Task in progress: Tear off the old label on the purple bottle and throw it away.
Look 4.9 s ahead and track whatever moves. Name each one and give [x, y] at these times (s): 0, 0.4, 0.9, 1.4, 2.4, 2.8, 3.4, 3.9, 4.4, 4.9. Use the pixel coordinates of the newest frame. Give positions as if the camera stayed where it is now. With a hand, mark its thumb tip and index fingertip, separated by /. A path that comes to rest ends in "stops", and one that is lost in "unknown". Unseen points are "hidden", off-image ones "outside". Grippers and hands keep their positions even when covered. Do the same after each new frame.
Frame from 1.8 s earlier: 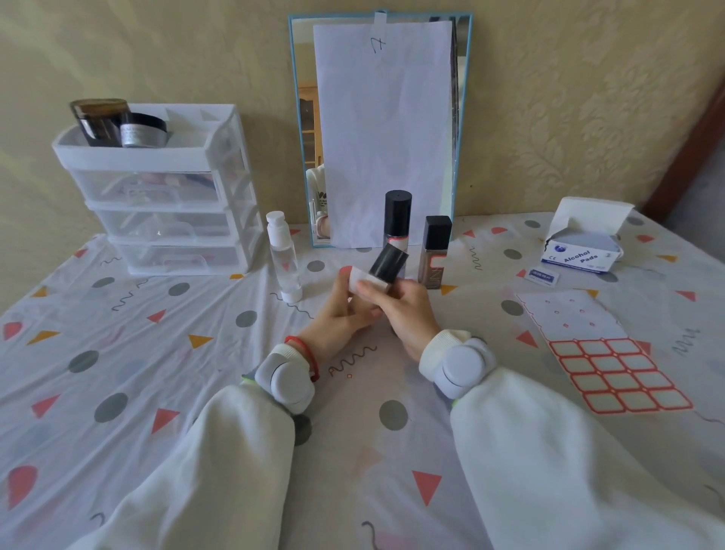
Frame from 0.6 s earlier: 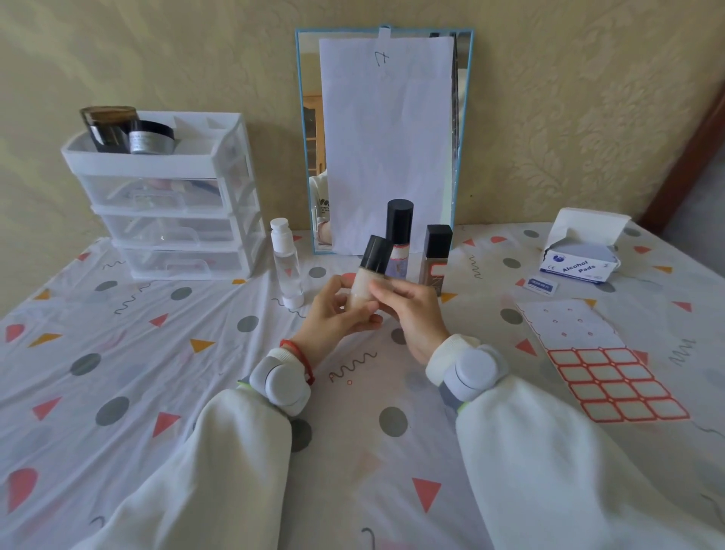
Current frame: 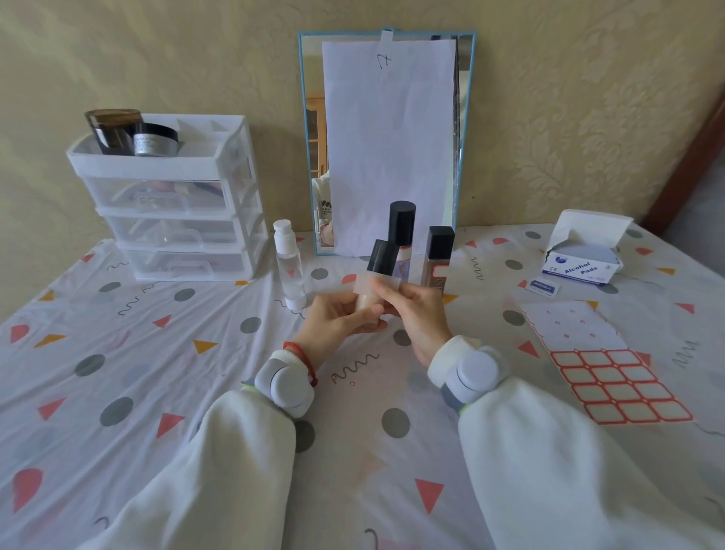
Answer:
beige foundation bottle with black cap: [376, 278] [383, 285] [365, 269] [344, 269] [335, 277] [332, 274] [311, 272] [329, 265] stops
white alcohol wipe: [367, 284] [365, 293] [380, 287] [385, 310] [379, 296] hidden hidden hidden hidden hidden
left hand: [379, 307]/[385, 302] [383, 320]/[380, 318] [374, 299]/[378, 290] [357, 295]/[353, 283] [355, 300]/[344, 282] [356, 300]/[349, 283] [331, 305]/[330, 315] [335, 308]/[333, 314] [382, 278]/[374, 277] [410, 269]/[393, 255]
right hand: [372, 285]/[370, 284] [365, 291]/[367, 293] [380, 281]/[368, 282] [382, 306]/[384, 307] [369, 277]/[374, 276] [334, 285]/[346, 274] [317, 285]/[330, 269] [350, 283]/[356, 281] [415, 294]/[411, 300] [418, 295]/[412, 300]

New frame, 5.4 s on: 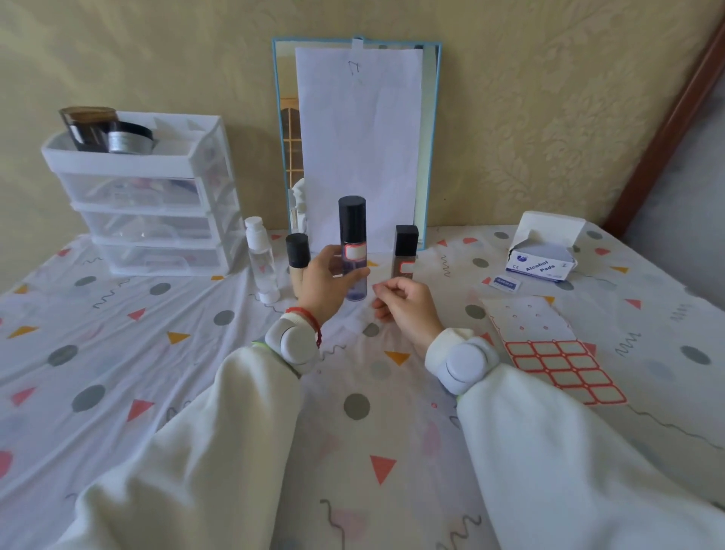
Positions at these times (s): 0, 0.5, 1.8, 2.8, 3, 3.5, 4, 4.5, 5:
tall purple bottle with black cap: [355, 248] [323, 277] [312, 293] stops
small white label with red border: [355, 252] [323, 271] [317, 287] [303, 299] stops
left hand: [367, 269]/[353, 256] [332, 291]/[330, 283] [310, 277]/[314, 284] [303, 281]/[321, 286] [300, 286]/[319, 290] stops
right hand: [379, 287]/[375, 293] [340, 292]/[332, 295] [311, 321]/[327, 295] [310, 328]/[325, 305] stops

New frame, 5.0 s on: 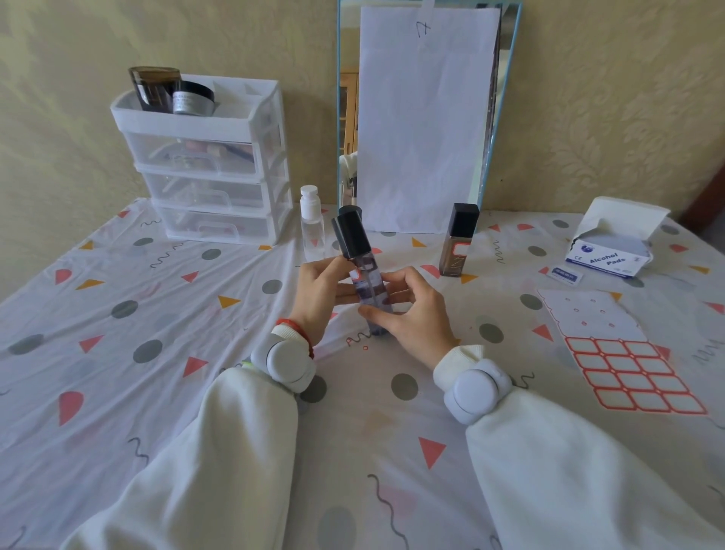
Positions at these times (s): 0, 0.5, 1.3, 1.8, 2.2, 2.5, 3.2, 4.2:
tall purple bottle with black cap: [365, 272] [376, 264] stops
small white label with red border: [355, 274] [363, 265] [363, 266] [356, 267] [366, 264] stops
right hand: [358, 305]/[380, 280] [366, 297]/[389, 270] [373, 302]/[393, 269] [370, 300]/[389, 261] [371, 295]/[390, 261] [371, 295]/[390, 261] [370, 293]/[387, 264] [369, 294]/[383, 273]

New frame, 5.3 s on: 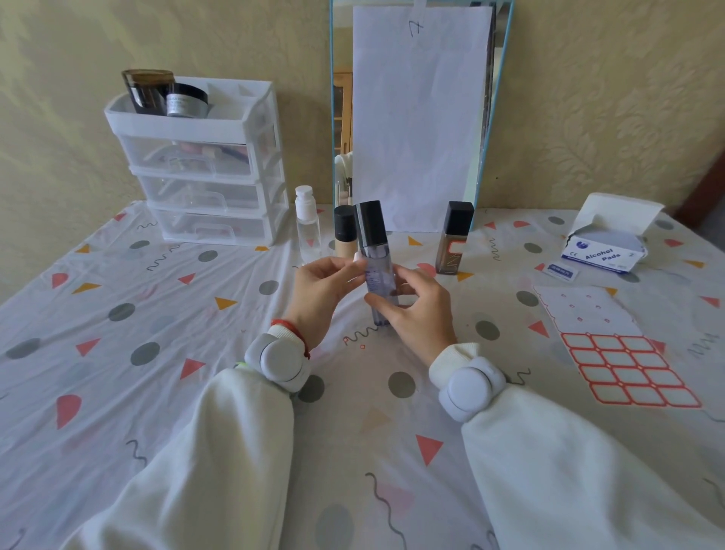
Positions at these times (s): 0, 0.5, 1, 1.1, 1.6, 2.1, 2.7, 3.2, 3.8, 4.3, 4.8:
tall purple bottle with black cap: [377, 261] [377, 261] [377, 262] [377, 262] [379, 262] [380, 262] [383, 261] [384, 260] [392, 259] [384, 261] [382, 263]
left hand: [363, 262]/[365, 271] [357, 267]/[355, 271] [355, 264]/[350, 270] [354, 264]/[350, 270] [354, 264]/[352, 269] [354, 265]/[350, 269] [355, 265]/[348, 271] [354, 266]/[347, 270] [359, 267]/[350, 271] [371, 267]/[366, 269] [369, 272]/[367, 268]
right hand: [366, 292]/[384, 264] [368, 290]/[384, 267] [370, 288]/[388, 263] [371, 287]/[389, 262] [377, 284]/[383, 266] [381, 282]/[380, 266] [386, 281]/[383, 262] [393, 280]/[383, 262] [392, 270]/[383, 263] [379, 277]/[380, 264] [373, 284]/[380, 261]

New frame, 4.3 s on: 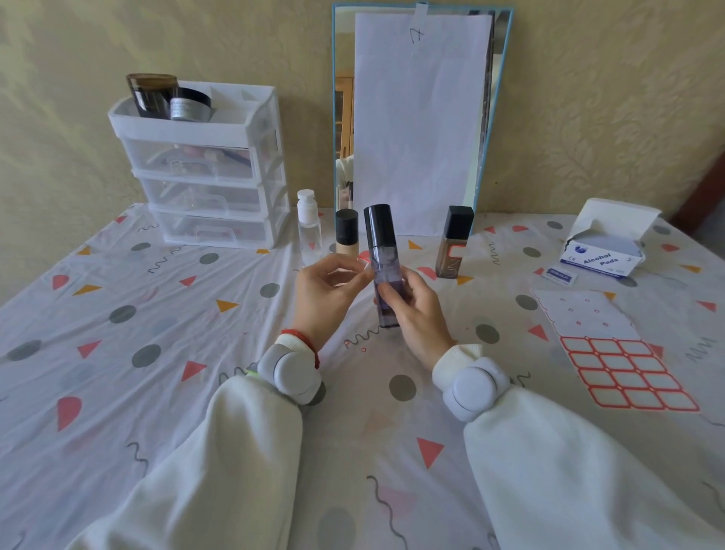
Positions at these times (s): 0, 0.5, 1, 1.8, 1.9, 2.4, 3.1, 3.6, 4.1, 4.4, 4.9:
small white label with red border: [366, 268] [367, 271] [367, 266] [364, 265] [363, 268] [352, 253] [365, 260] [364, 261] [351, 259] [346, 262] [352, 271]
left hand: [372, 270]/[367, 272] [371, 275]/[369, 271] [369, 269]/[367, 270] [362, 265]/[363, 271] [362, 265]/[363, 272] [355, 261]/[361, 261] [363, 266]/[365, 267] [357, 263]/[359, 264] [349, 257]/[350, 261] [345, 259]/[354, 262] [345, 277]/[357, 270]
right hand: [380, 281]/[381, 267] [374, 288]/[381, 265] [385, 278]/[376, 269] [394, 275]/[387, 270] [393, 274]/[387, 270] [389, 279]/[385, 269] [380, 284]/[379, 269] [383, 283]/[379, 270] [390, 278]/[379, 273] [391, 275]/[388, 266] [386, 283]/[385, 265]

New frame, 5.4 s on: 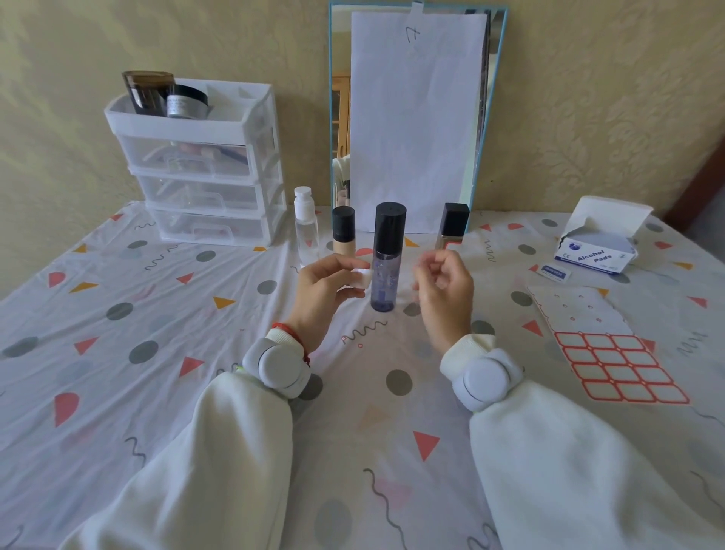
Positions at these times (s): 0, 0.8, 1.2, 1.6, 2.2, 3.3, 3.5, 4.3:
small white label with red border: [362, 276] [385, 283] [371, 285] [373, 291] [373, 286] [376, 286] [374, 283] [366, 282]
left hand: [357, 278]/[368, 271] [377, 285]/[382, 280] [372, 286]/[386, 276] [376, 294]/[388, 284] [369, 281]/[377, 283] [372, 283]/[376, 280] [367, 284]/[371, 275] [363, 281]/[358, 274]
right hand: [414, 267]/[418, 260] [373, 279]/[382, 294] [374, 280]/[379, 290] [375, 289]/[380, 290] [370, 282]/[368, 275] [376, 282]/[381, 271] [381, 277]/[383, 280] [375, 279]/[389, 262]

